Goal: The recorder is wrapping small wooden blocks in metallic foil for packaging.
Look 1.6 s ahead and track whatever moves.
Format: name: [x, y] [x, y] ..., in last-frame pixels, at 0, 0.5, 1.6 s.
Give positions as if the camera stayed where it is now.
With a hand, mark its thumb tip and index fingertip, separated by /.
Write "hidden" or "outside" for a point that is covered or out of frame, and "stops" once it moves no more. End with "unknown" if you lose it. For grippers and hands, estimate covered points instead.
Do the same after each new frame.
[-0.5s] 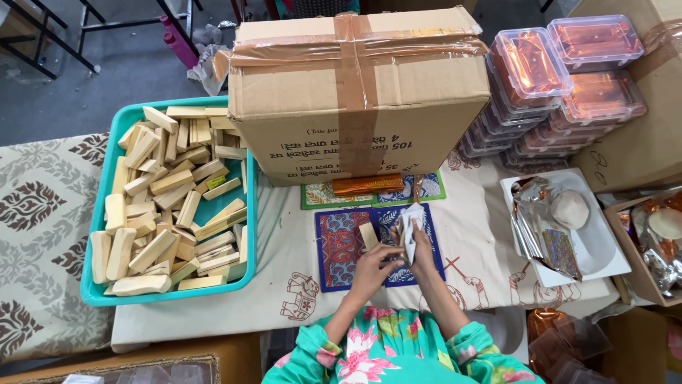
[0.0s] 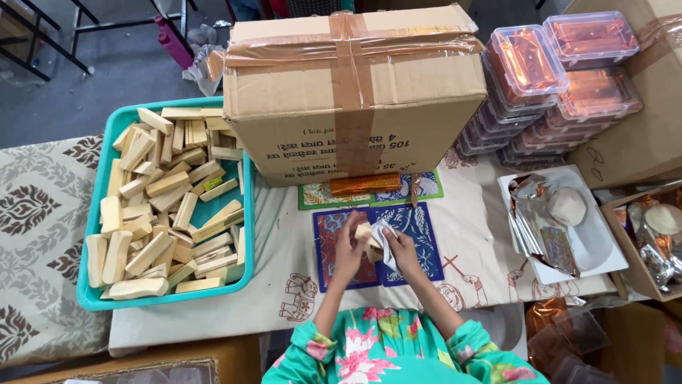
white cloth: [385, 241] [396, 231] [393, 236]
small wooden block: [374, 250] [390, 238] [387, 241]
left hand: [369, 234]/[355, 212] [399, 261]/[373, 217] [395, 262]/[358, 227]
right hand: [387, 228]/[379, 230] [407, 224]/[395, 220] [399, 231]/[389, 225]

